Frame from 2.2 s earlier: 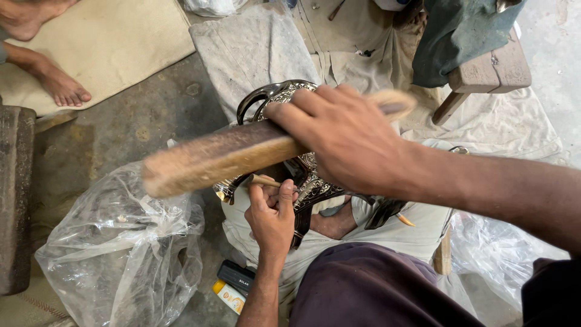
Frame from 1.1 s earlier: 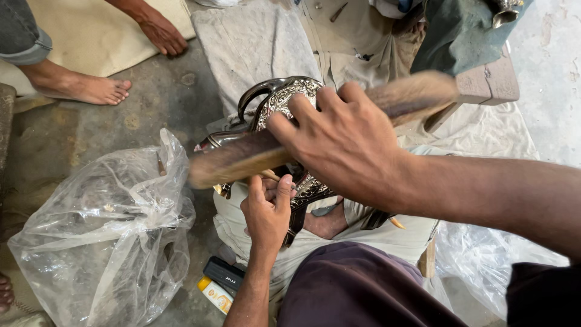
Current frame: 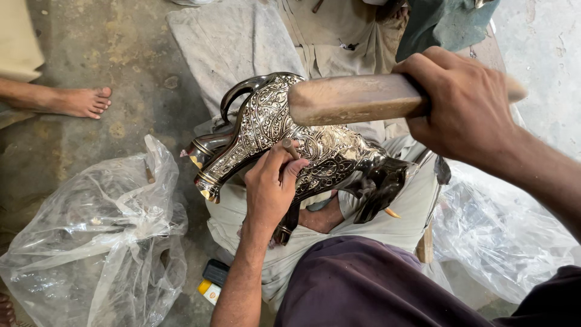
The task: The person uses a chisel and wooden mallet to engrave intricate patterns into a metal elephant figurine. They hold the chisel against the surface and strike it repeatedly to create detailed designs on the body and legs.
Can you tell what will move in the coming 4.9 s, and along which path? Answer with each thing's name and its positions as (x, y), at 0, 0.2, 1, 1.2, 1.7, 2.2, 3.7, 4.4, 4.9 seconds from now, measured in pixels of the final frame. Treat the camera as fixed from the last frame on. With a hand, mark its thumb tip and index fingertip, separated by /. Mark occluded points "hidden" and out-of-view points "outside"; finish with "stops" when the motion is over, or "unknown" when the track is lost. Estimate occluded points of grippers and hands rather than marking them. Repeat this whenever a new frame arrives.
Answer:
long wooden mallet stick: (399, 96) (387, 85) (397, 96) (403, 97) (383, 100) (405, 105) (421, 118) (432, 136) (459, 143)
small metal chisel: (292, 150) (295, 149) (296, 152) (300, 156) (299, 154) (292, 151) (289, 154) (284, 159) (264, 173)
left hand: (306, 159)/(296, 141) (309, 159)/(297, 146) (310, 162)/(299, 153) (312, 163)/(300, 152) (312, 163)/(302, 154) (307, 160)/(302, 146) (305, 159)/(294, 153) (298, 161)/(289, 156) (279, 179)/(269, 167)
right hand: (415, 106)/(402, 73) (399, 108)/(396, 79) (388, 97)/(393, 90) (392, 100)/(389, 91) (394, 103)/(389, 90) (418, 107)/(404, 85) (423, 119)/(416, 98) (418, 133)/(421, 119) (444, 177)/(461, 145)

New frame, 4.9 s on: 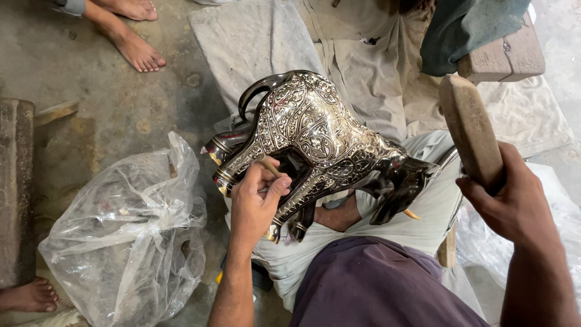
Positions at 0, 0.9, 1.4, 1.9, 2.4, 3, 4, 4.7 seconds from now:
long wooden mallet stick: (479, 145) (389, 128) (393, 139) (416, 146) (451, 163) (468, 161) (407, 234) (396, 227)
small metal chisel: (273, 171) (296, 163) (298, 163) (300, 165) (294, 171) (282, 184) hidden (322, 196)
left hand: (288, 177)/(278, 165) (309, 176)/(297, 157) (310, 177)/(298, 164) (310, 176)/(299, 160) (307, 179)/(298, 164) (297, 197)/(288, 178) (316, 206)/(317, 187) (315, 204)/(317, 190)
right hand: (461, 181)/(482, 147) (401, 134)/(374, 99) (407, 144)/(388, 121) (411, 148)/(391, 117) (440, 199)/(460, 184) (438, 206)/(463, 183) (403, 243)/(420, 213) (403, 254)/(418, 216)

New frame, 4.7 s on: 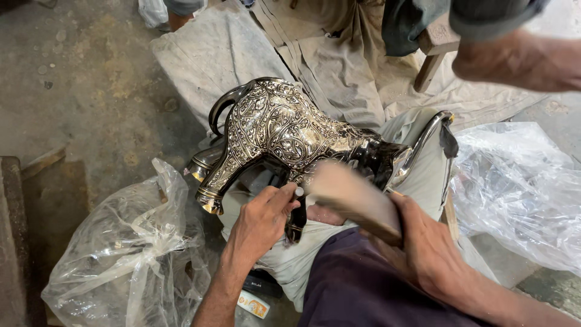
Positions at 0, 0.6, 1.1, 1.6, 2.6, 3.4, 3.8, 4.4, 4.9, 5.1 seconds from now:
long wooden mallet stick: (372, 211) (371, 211) (393, 184) (348, 124) (333, 127) (339, 122) (350, 131) (303, 159) (224, 223) (253, 184)
small metal chisel: (299, 193) (300, 193) (267, 188) (278, 190) (278, 191) (280, 190) (281, 190) (249, 223) hidden hidden
left hand: (293, 203)/(292, 189) (293, 204)/(292, 194) (282, 196)/(272, 178) (286, 200)/(277, 184) (286, 202)/(279, 184) (288, 203)/(279, 186) (287, 201)/(280, 188) (268, 212)/(251, 211) (274, 207)/(262, 211) (283, 203)/(279, 209)
right hand: (383, 236)/(391, 197) (367, 241)/(377, 182) (402, 218)/(402, 161) (363, 138)/(345, 110) (351, 133)/(344, 115) (356, 128)/(349, 113) (362, 125)/(348, 111) (319, 153)/(277, 133) (250, 218)/(203, 200) (237, 210)/(211, 196)

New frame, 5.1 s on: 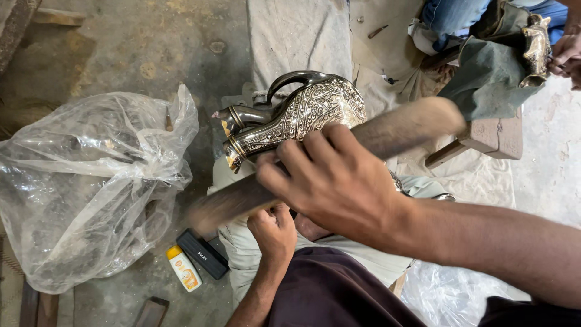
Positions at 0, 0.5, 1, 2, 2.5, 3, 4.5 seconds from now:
long wooden mallet stick: (327, 163) (296, 177) (306, 174) (261, 196) (396, 145) (421, 189) (380, 157)
left hand: (288, 195)/(279, 199) (287, 194)/(278, 193) (283, 193)/(280, 194) (288, 195)/(287, 192) (290, 194)/(273, 191) (292, 185)/(279, 188) (282, 198)/(269, 188)
right hand: (289, 178)/(283, 151) (291, 176)/(282, 156) (292, 180)/(285, 155) (299, 205)/(281, 154) (420, 164)/(422, 150) (417, 209)/(431, 203) (401, 177)/(402, 136)

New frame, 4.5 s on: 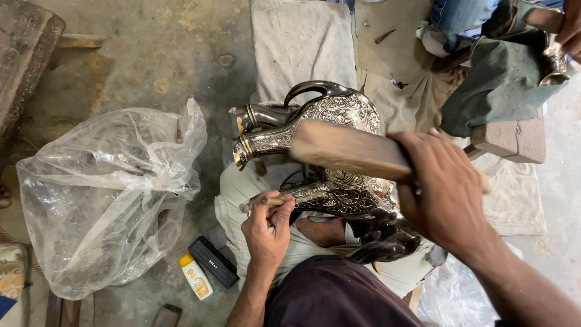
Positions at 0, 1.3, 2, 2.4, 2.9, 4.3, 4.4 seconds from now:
long wooden mallet stick: (381, 157) (401, 173) (352, 176) (313, 198) (415, 178) (416, 170) (406, 182)
small metal chisel: (275, 201) (271, 212) hidden hidden (309, 188) (325, 195) (325, 195)
left hand: (289, 201)/(277, 193) (289, 203)/(282, 206) (291, 204)/(285, 201) (286, 211)/(286, 206) (310, 193)/(313, 180) (315, 200)/(327, 189) (316, 201)/(328, 188)
right hand: (405, 176)/(401, 135) (322, 211)/(332, 151) (323, 218)/(341, 159) (324, 224)/(322, 161) (425, 186)/(424, 158) (401, 182)/(413, 165) (404, 178)/(406, 163)

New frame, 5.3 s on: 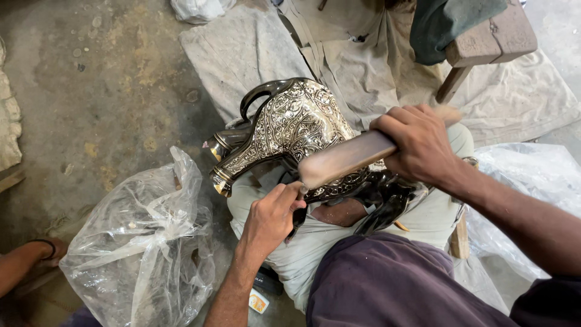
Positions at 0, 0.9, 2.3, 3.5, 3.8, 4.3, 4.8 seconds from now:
long wooden mallet stick: (377, 145) (363, 142) (409, 133) (353, 131) (353, 146) (354, 136) (358, 146)
small metal chisel: (302, 192) (275, 192) (220, 236) (273, 185) (278, 189) stops
engraved metal elephant figurine: (322, 156) (322, 156) (311, 162) (328, 181) stops
left hand: (298, 201)/(305, 189) (285, 194)/(277, 187) (236, 233)/(225, 233) (283, 203)/(272, 175) (286, 204)/(276, 184) (284, 203)/(276, 179) (287, 203)/(280, 179)
right hand: (386, 151)/(377, 130) (380, 152)/(358, 120) (385, 180)/(419, 160) (385, 147)/(361, 115) (374, 153)/(349, 123) (376, 159)/(352, 130) (374, 156)/(349, 133)

